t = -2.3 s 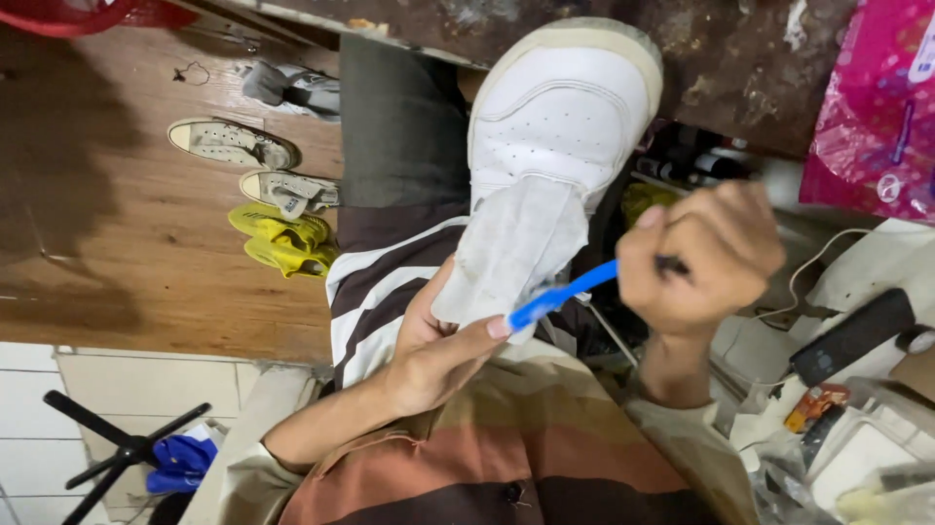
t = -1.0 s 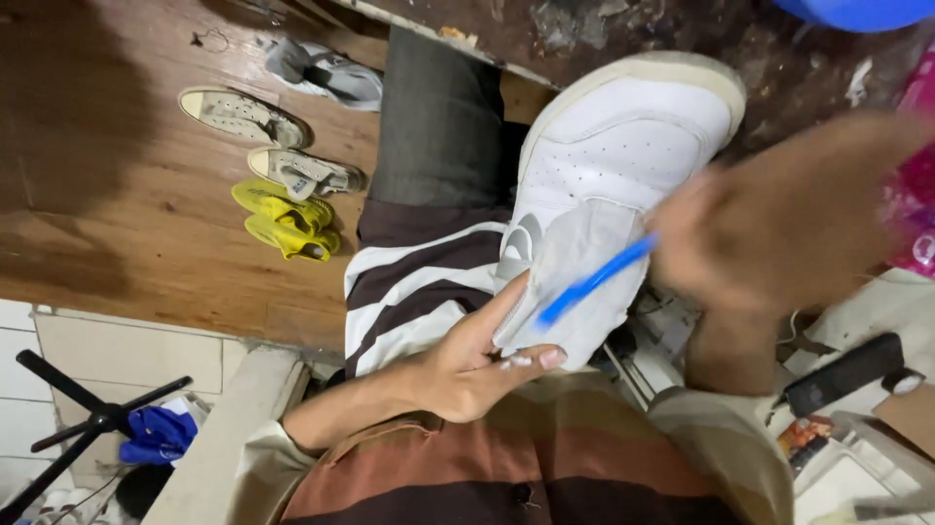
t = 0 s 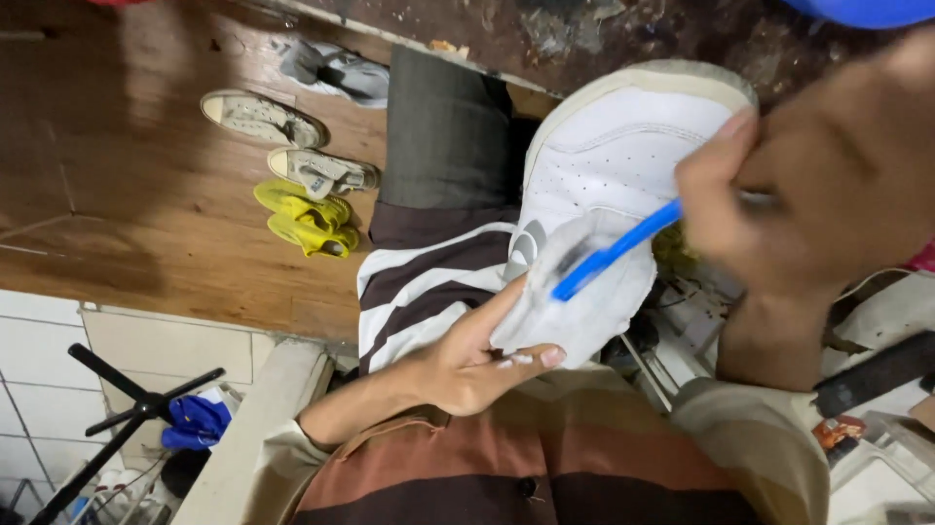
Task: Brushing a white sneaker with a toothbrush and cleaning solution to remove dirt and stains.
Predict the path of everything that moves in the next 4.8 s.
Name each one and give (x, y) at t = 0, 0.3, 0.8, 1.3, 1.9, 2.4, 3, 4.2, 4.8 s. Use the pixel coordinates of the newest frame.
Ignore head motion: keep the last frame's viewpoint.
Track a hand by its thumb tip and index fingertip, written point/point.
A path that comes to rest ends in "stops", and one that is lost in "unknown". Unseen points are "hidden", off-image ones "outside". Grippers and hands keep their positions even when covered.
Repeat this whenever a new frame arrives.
blue toothbrush: (660, 220) (648, 241) (579, 322) (578, 330) (636, 267) (600, 248) (624, 277) outside outside
white sneaker: (614, 204) (618, 204) (622, 200) (617, 202) (610, 215) (594, 201) (587, 210) (667, 232) (651, 227)
left hand: (553, 358)/(542, 264) (558, 361)/(555, 261) (568, 363)/(569, 263) (567, 367)/(572, 286) (553, 374)/(546, 274) (532, 365)/(535, 278) (527, 357)/(531, 296) (588, 341)/(611, 321) (569, 322)/(591, 295)
right hand: (728, 117)/(750, 206) (653, 206)/(672, 262) (645, 298)/(675, 258) (617, 278)/(627, 310) (613, 282)/(641, 303) (632, 175)/(677, 206) (695, 218)/(758, 253) outside outside

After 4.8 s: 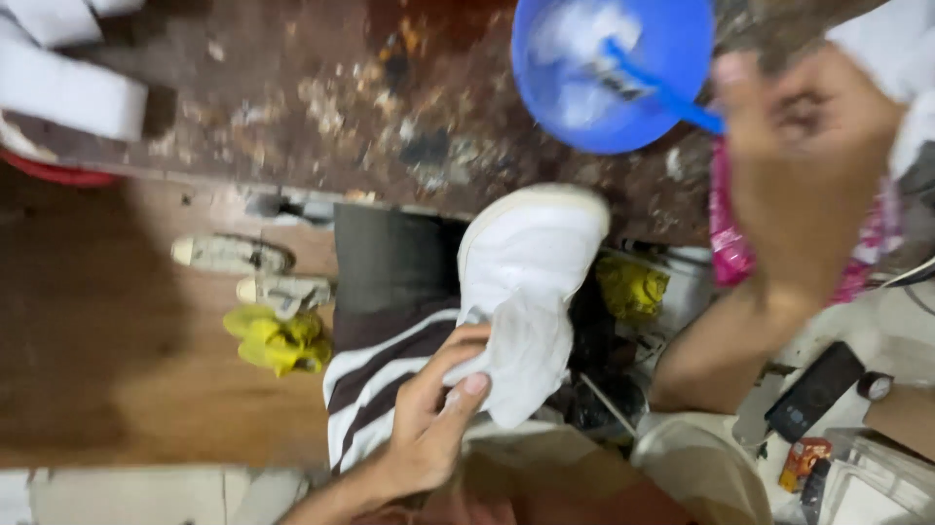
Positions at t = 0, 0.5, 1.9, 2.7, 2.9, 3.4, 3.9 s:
blue toothbrush: (692, 112) (598, 323) hidden (520, 361) (539, 349) (559, 344) (549, 344)
left hand: (478, 378)/(494, 353) (502, 421)/(488, 358) (510, 421)/(484, 341) (501, 420)/(488, 325) (505, 419)/(490, 325) (512, 420)/(502, 320) (516, 415)/(503, 310)
right hand: (739, 56)/(754, 118) (594, 341)/(634, 348) unknown

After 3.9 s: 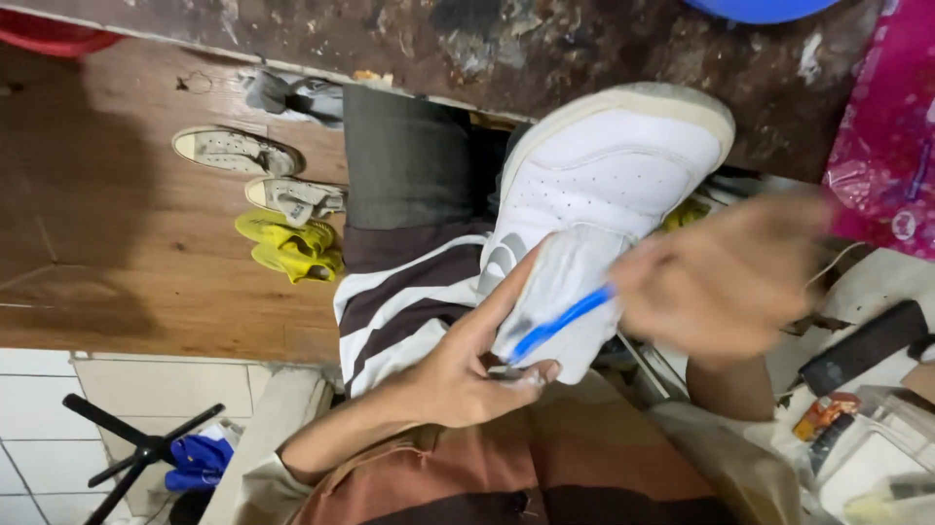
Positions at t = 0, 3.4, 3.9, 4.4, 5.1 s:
blue toothbrush: (605, 295) hidden (690, 350) (679, 316) (664, 334)
left hand: (547, 367)/(545, 245) (541, 340)/(552, 301) (568, 357)/(559, 336) (564, 350)/(542, 348) (565, 352)/(546, 360)

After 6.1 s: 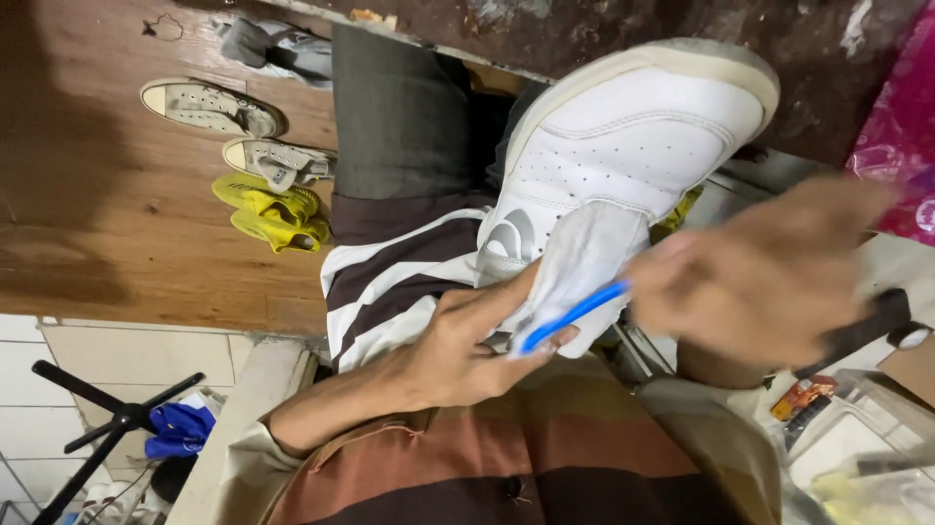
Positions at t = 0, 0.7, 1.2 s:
blue toothbrush: (617, 289) (662, 258) hidden
white sneaker: (602, 187) (603, 188) (609, 242)
left hand: (560, 338)/(549, 256) (568, 330)/(549, 237) (594, 371)/(588, 255)
right hand: (680, 243)/(689, 295) (806, 205)/(801, 269) unknown

